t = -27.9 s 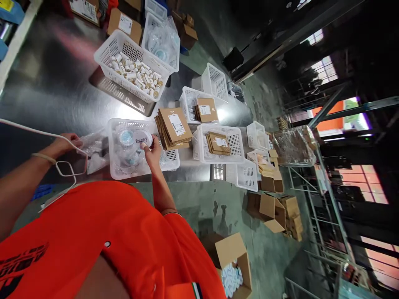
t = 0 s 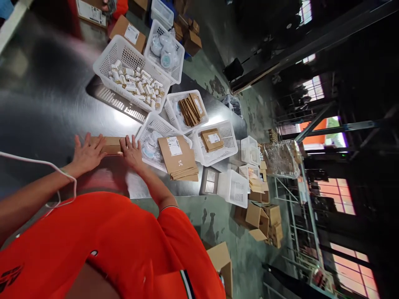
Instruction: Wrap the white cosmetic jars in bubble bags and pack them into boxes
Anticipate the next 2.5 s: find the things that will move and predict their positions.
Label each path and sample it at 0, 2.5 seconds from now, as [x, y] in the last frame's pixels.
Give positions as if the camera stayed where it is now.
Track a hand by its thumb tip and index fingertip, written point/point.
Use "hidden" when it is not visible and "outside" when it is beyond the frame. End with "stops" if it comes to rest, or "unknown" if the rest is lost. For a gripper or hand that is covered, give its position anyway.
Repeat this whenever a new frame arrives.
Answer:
brown cardboard mailer box: [112, 145] [127, 141]
right hand: [118, 152]/[120, 140] [149, 158]/[143, 152]

